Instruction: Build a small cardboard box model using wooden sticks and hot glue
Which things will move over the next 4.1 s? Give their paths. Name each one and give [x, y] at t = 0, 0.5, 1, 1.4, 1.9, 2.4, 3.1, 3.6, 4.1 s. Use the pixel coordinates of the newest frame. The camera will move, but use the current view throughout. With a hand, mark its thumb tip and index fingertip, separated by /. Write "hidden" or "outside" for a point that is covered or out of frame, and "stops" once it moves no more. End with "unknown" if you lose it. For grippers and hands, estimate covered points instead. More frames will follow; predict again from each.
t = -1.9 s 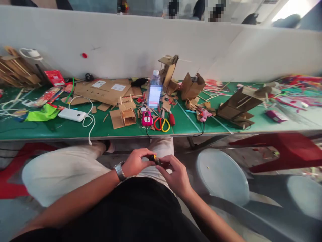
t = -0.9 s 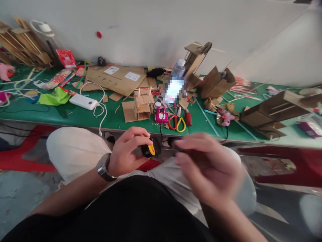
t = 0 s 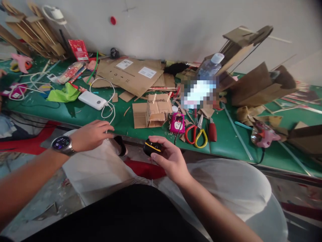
black and yellow earbud case: [152, 148] [154, 135] [159, 125] [159, 127] [159, 128] [156, 127] [148, 128] [116, 127] [106, 128]
left hand: [105, 136]/[114, 138] [140, 138]/[139, 136] [148, 130]/[143, 136] [148, 132]/[141, 139] [150, 132]/[143, 141] [150, 132]/[144, 141] [144, 134]/[135, 144] [110, 130]/[110, 124] [99, 129]/[101, 128]
right hand: [151, 153]/[150, 141] [151, 140]/[152, 127] [157, 132]/[160, 118] [155, 132]/[160, 119] [156, 133]/[162, 120] [156, 131]/[160, 122] [145, 134]/[148, 119] [114, 136]/[112, 114] [102, 136]/[101, 122]

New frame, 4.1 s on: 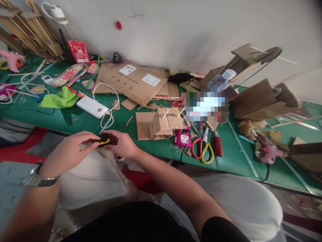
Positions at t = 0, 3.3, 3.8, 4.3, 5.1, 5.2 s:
black and yellow earbud case: [106, 140] [102, 144] hidden hidden [116, 125] [114, 126]
right hand: [100, 150]/[100, 132] [102, 159]/[101, 139] unknown

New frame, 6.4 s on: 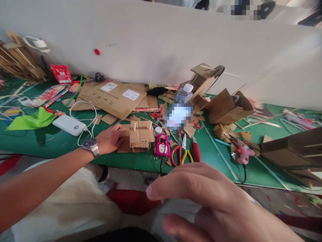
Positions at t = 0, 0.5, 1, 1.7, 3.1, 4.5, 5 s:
black and yellow earbud case: hidden [117, 130] [118, 134] [117, 136] stops
left hand: [122, 138]/[125, 132] [121, 130]/[122, 124] [120, 136]/[125, 129] [120, 137]/[124, 131] stops

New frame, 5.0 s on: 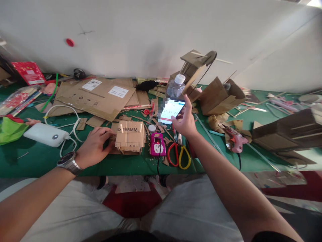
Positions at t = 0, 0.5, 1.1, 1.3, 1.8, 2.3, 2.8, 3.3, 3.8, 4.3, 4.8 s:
right hand: [172, 117]/[185, 96] [168, 120]/[183, 99] [166, 123]/[175, 108] [166, 122]/[175, 108] [170, 121]/[176, 108] [170, 122]/[177, 108] [170, 122]/[176, 109] [169, 120]/[176, 107] [163, 114]/[187, 101] [162, 115]/[182, 107] [162, 116]/[180, 109]

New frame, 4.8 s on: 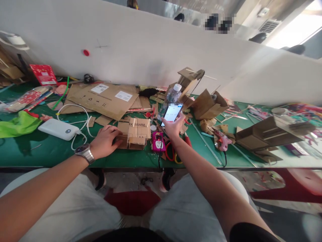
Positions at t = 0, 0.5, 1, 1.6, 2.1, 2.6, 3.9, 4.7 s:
black and yellow earbud case: [114, 141] hidden hidden hidden hidden [107, 137] hidden hidden
smartphone: [172, 113] [172, 113] [172, 114] [175, 121] stops
small cardboard box model with wooden sticks: [138, 133] [138, 133] [136, 133] [136, 132] [136, 135] [139, 136] [136, 142] [137, 144]
left hand: [121, 140]/[122, 135] [120, 137]/[122, 131] [133, 148]/[131, 120] [135, 144]/[133, 128] [134, 153]/[133, 131] [138, 156]/[133, 125] [136, 148]/[134, 125] [130, 144]/[134, 126]
right hand: [162, 118]/[177, 112] [162, 118]/[177, 112] [167, 118]/[185, 109] [144, 145]/[144, 142] [142, 149]/[144, 140] [153, 142]/[154, 140] [149, 144]/[143, 136] [145, 148]/[143, 137]

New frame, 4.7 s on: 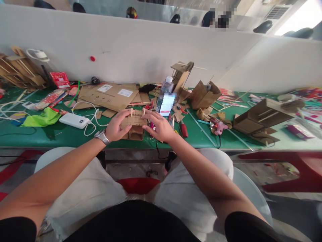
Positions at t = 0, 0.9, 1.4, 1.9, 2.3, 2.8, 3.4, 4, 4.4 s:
small cardboard box model with wooden sticks: [135, 124] [129, 127] [124, 130] [123, 130] [123, 130] [123, 124] [120, 127] [129, 126] [130, 127]
left hand: [131, 126]/[133, 111] [129, 123]/[132, 112] [128, 120]/[132, 117] [123, 123]/[124, 119] [112, 108]/[118, 111] [120, 124]/[117, 104] [113, 117]/[113, 105] [122, 121]/[122, 107] [126, 124]/[126, 109]
right hand: [142, 127]/[141, 119] [140, 131]/[138, 122] [133, 135]/[133, 125] [128, 132]/[129, 116] [122, 141]/[128, 115] [128, 130]/[128, 115] [129, 121]/[130, 112] [133, 119]/[137, 121] [130, 125]/[131, 120]

